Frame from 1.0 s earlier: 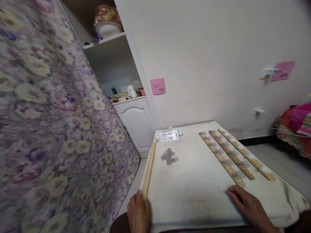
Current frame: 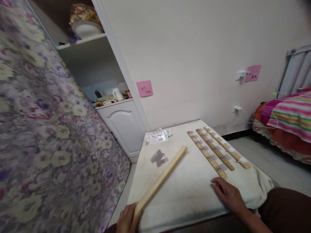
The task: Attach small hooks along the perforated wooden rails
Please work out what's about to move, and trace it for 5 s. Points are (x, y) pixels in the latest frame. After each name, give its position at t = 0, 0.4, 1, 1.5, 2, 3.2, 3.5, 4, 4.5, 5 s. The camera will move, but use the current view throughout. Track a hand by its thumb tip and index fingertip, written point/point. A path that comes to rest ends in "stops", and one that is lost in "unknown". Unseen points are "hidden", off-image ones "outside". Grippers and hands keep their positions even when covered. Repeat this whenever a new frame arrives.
perforated wooden rail: (162, 178) (173, 183) (177, 188) (176, 192) (181, 192) (181, 194) (181, 194) (189, 195) stops
small clear adhesive hook: hidden hidden hidden hidden hidden (161, 160) (161, 161) (142, 188) (139, 193) (139, 197)
left hand: (141, 212)/(140, 207) (144, 203)/(146, 195) (144, 203)/(146, 194) (140, 205)/(138, 193) (138, 205)/(136, 195) (129, 201)/(133, 196) (129, 200)/(132, 195) (139, 194)/(139, 186) (138, 195)/(140, 190) (135, 194)/(138, 190)
right hand: (214, 185)/(213, 184) (218, 183)/(215, 172) (215, 183)/(214, 178) (218, 186)/(218, 181) (218, 186)/(220, 181) (162, 162)/(161, 163) (163, 160)/(162, 162) (146, 186)/(145, 188) (142, 192)/(141, 193) (143, 197)/(142, 195)

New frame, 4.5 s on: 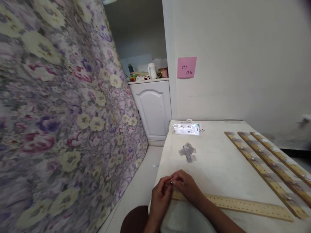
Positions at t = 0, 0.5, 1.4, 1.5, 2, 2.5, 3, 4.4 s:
small clear adhesive hook: (172, 182) (171, 186) (168, 185) (168, 186) (166, 192) stops
left hand: (172, 185)/(173, 179) (168, 182)/(168, 178) (167, 190)/(166, 183) (164, 192)/(163, 185) (164, 200)/(164, 195) (162, 198)/(164, 194) (162, 198)/(165, 194) (164, 198)/(167, 196)
right hand: (175, 182)/(174, 183) (176, 189)/(174, 185) (173, 180)/(170, 176) (172, 181)/(169, 176) (168, 185)/(165, 184) (168, 185)/(164, 184) (167, 185)/(163, 183) (167, 190)/(165, 182)

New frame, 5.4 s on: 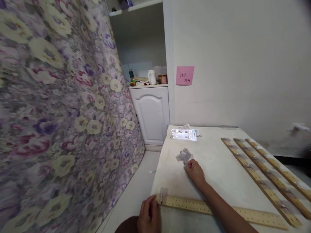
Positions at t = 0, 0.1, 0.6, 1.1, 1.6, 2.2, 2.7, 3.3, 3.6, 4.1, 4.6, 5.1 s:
small clear adhesive hook: (187, 164) (187, 163) (191, 171) (189, 192) (186, 202) (183, 214) (180, 212) (177, 204) (178, 202) stops
left hand: (156, 202)/(156, 197) (156, 201)/(155, 197) (155, 206)/(154, 199) (168, 223)/(171, 215) (179, 226)/(180, 216) (182, 223)/(177, 208) (182, 221)/(178, 213) (175, 220)/(176, 213) (175, 220)/(177, 213) (175, 213)/(176, 208) (174, 212)/(176, 210) (173, 212)/(176, 212)
right hand: (186, 167)/(189, 166) (189, 165)/(190, 167) (196, 171)/(196, 173) (190, 188)/(191, 192) (188, 195)/(187, 200) (185, 200)/(184, 205) (185, 207)/(180, 202) (179, 195)/(175, 194) (179, 194)/(175, 194) (178, 194)/(175, 193) (179, 193)/(175, 192) (178, 200)/(175, 192)

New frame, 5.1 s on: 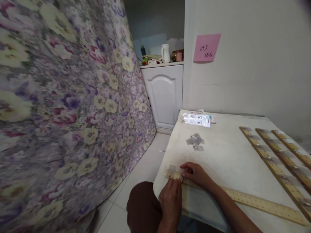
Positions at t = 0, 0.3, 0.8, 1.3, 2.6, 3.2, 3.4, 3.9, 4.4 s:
small clear adhesive hook: (198, 148) (198, 148) (198, 148) (198, 148) (200, 147) (203, 170) (201, 173) (196, 179) (196, 180)
left hand: (179, 184)/(182, 185) (179, 184)/(182, 185) (179, 184)/(182, 184) (179, 184)/(180, 181) (181, 185)/(180, 191) (194, 201)/(196, 204) (195, 200)/(198, 198) (192, 197)/(196, 187) (191, 199)/(196, 187)
right hand: (184, 176)/(181, 169) (184, 176)/(181, 169) (184, 177)/(181, 169) (185, 169)/(182, 167) (206, 149)/(204, 148) (205, 167)/(201, 164) (201, 170)/(198, 167) (197, 174)/(192, 173) (196, 174)/(191, 173)

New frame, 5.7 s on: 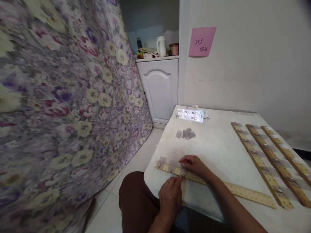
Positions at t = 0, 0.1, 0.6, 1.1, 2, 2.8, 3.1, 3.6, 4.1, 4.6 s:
right hand: (182, 165)/(180, 164) (183, 165)/(181, 164) (184, 169)/(181, 164) (183, 171)/(181, 164) (184, 169)/(181, 163) (184, 169)/(182, 163) (185, 169)/(181, 162) (184, 171)/(182, 164) (185, 171)/(182, 163) (185, 165)/(183, 161)

